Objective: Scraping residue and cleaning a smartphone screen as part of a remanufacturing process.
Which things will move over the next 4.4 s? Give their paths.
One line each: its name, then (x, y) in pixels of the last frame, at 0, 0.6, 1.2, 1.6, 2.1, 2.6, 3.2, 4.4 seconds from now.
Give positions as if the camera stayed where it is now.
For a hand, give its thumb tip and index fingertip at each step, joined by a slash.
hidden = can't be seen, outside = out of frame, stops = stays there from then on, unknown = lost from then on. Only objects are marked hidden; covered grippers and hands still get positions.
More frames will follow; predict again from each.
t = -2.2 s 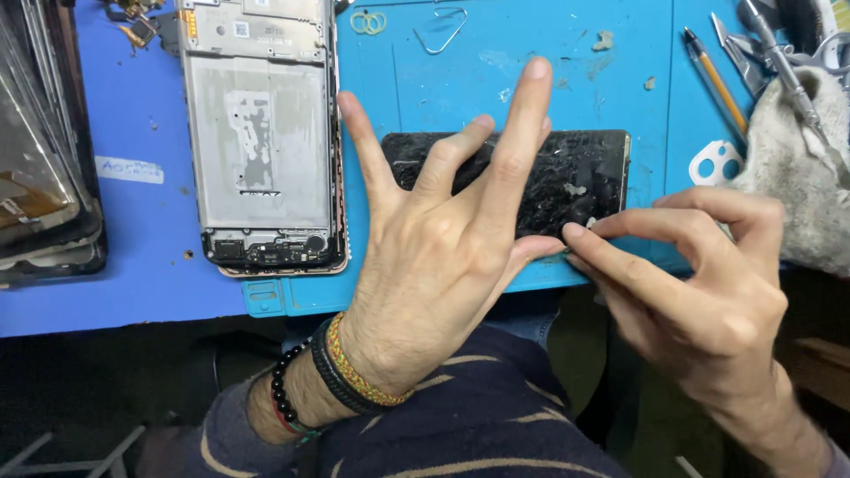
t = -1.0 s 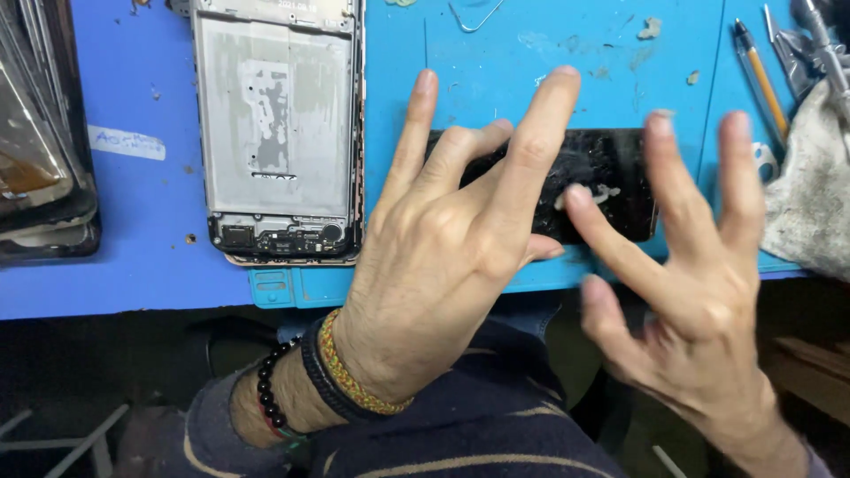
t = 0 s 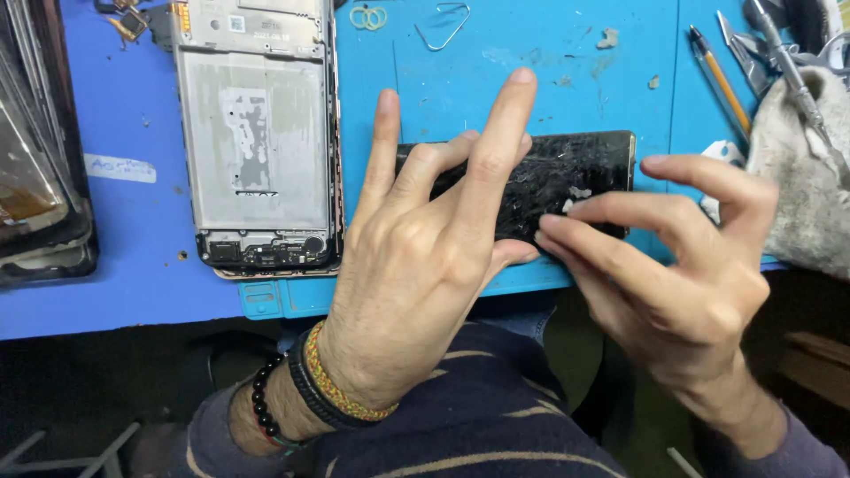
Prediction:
black smartphone screen: (518, 189) (518, 191) (514, 189) (525, 195) (529, 196) (527, 199) (532, 189) (538, 185)
clump of pale glue residue: (574, 199) (583, 194) (575, 195) (589, 215) (603, 233) (640, 162) (699, 51) (751, 311)
left hand: (538, 261)/(522, 67) (538, 260)/(516, 70) (534, 267)/(515, 70) (541, 273)/(522, 80) (543, 275)/(530, 82) (542, 274)/(527, 92) (534, 261)/(564, 170) (536, 285)/(562, 270)
right hand: (557, 241)/(560, 219) (589, 234)/(578, 177) (564, 244)/(583, 180) (581, 248)/(613, 192) (604, 256)/(612, 236) (573, 237)/(583, 220) (718, 70)/(723, 25) (761, 276)/(722, 259)

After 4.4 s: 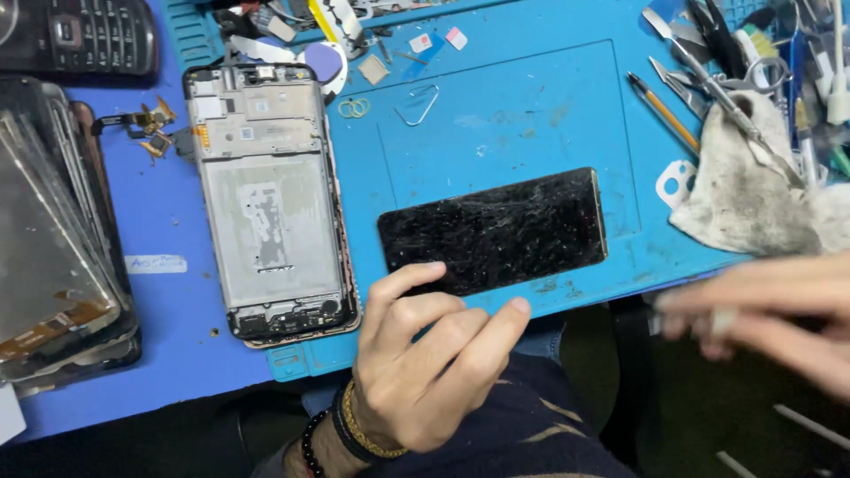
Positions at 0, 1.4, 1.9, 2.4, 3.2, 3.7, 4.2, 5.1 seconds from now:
black smartphone screen: (493, 236) (481, 301) (500, 267) (454, 231) (510, 272) (509, 246) (455, 240) (455, 240)
stained white cloth: (754, 189) (754, 189) (754, 189) (754, 189) (754, 189) (754, 189) (785, 230) (666, 331)
left hand: (506, 318)/(518, 304) (522, 366)/(534, 302) (513, 275)/(540, 249) (409, 360)/(360, 272) (503, 331)/(493, 253) (482, 311)/(498, 262) (477, 369)/(480, 344) outside
right hand: (721, 289)/(684, 277) (731, 237)/(731, 218) (680, 334)/(659, 295) (511, 208)/(485, 167) (783, 168)/(781, 138) (676, 226)/(700, 186) (816, 267)/(791, 256) unknown

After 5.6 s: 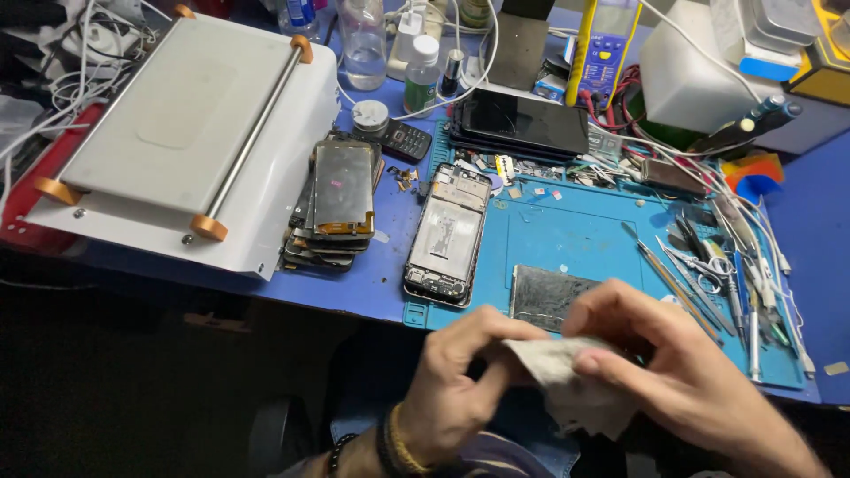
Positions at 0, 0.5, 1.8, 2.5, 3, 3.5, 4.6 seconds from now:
stained white cloth: (578, 382) (403, 436) (273, 427) (277, 405) (330, 399) (362, 389) (627, 396)
clear spray bottle: (363, 46) (363, 46) outside outside hidden hidden hidden
left hand: (529, 365)/(537, 335) (408, 434)/(370, 447) (246, 410)/(291, 378) (251, 395)/(295, 362) (302, 384)/(333, 378) (366, 390)/(365, 376) (630, 356)/(613, 351)
right hand: (584, 352)/(580, 321) (366, 11)/outside (338, 477)/(358, 459) (345, 424)/(374, 439) unknown

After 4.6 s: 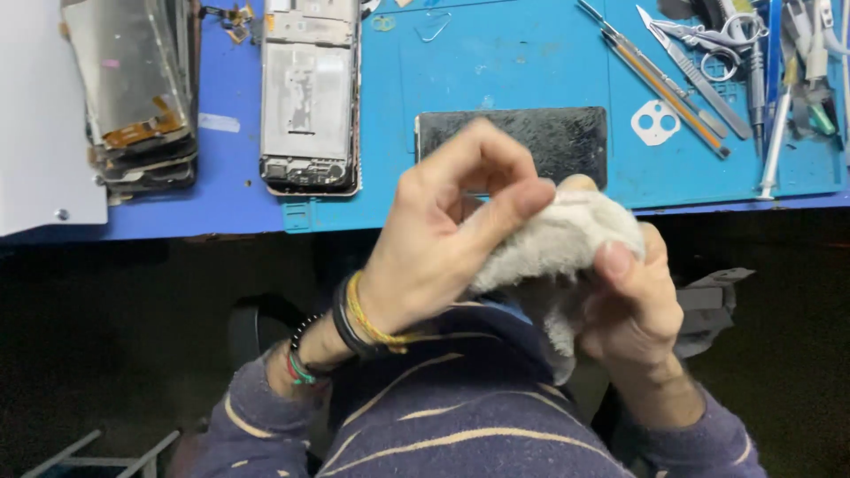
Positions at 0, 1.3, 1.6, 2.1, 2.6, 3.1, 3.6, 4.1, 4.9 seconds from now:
stained white cloth: (558, 252) (629, 183) (614, 158) (614, 153) (619, 154) (625, 159) (637, 168) (636, 169) (617, 163)
left hand: (547, 203)/(530, 198) (575, 193)/(585, 171) (572, 190)/(581, 173) (565, 195)/(567, 194) (559, 198)/(563, 201) (565, 195)/(571, 190) (570, 191)/(574, 181) (572, 200)/(573, 189) (563, 195)/(566, 196)
right hand: (607, 245)/(552, 221) (646, 206)/(616, 178) (629, 180)/(607, 143) (629, 171)/(605, 137) (638, 175)/(607, 137) (640, 181)/(607, 141) (655, 198)/(616, 151) (656, 204)/(620, 147) (641, 198)/(612, 156)

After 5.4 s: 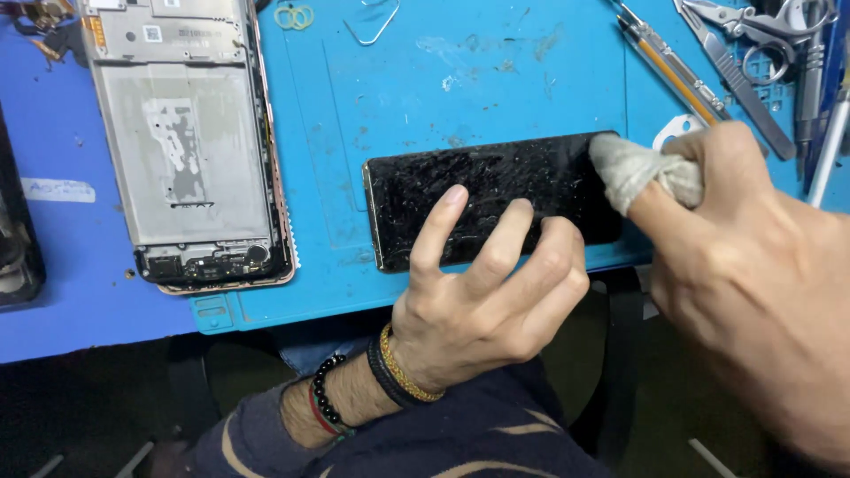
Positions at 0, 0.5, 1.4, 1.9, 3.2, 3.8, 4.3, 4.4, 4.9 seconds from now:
black smartphone screen: (493, 202) (500, 205) (497, 203) (498, 202) (501, 208) (476, 208) stops
stained white cloth: (641, 173) (645, 176) (617, 172) (606, 159) (659, 169) (511, 466) outside (273, 458) outside
left hand: (553, 256)/(547, 262) (552, 250)/(553, 267) (554, 257)/(558, 263) (557, 257)/(559, 259) (549, 260)/(555, 267) outside/(587, 477) outside/(254, 458) (245, 454)/(249, 400) outside/(29, 466)
right hand: (673, 255)/(612, 162) (683, 242)/(621, 156) (657, 251)/(595, 165) (649, 243)/(595, 168) (666, 220)/(656, 183) outside/(547, 443) unknown

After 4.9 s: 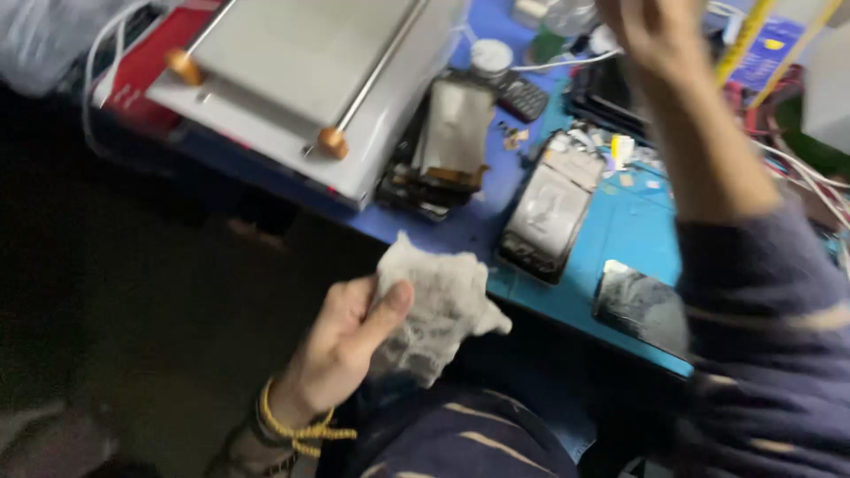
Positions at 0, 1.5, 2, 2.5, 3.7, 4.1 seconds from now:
stained white cloth: (432, 312) (397, 302) (446, 348) (450, 345) (763, 440) (756, 454)
left hand: (408, 291)/(442, 287) (355, 296)/(406, 268) (426, 335)/(453, 341) (442, 323)/(459, 320) (722, 446)/(703, 442) (664, 445)/(660, 426)
right hand: (456, 16)/(461, 20) (530, 336)/(484, 345) unknown

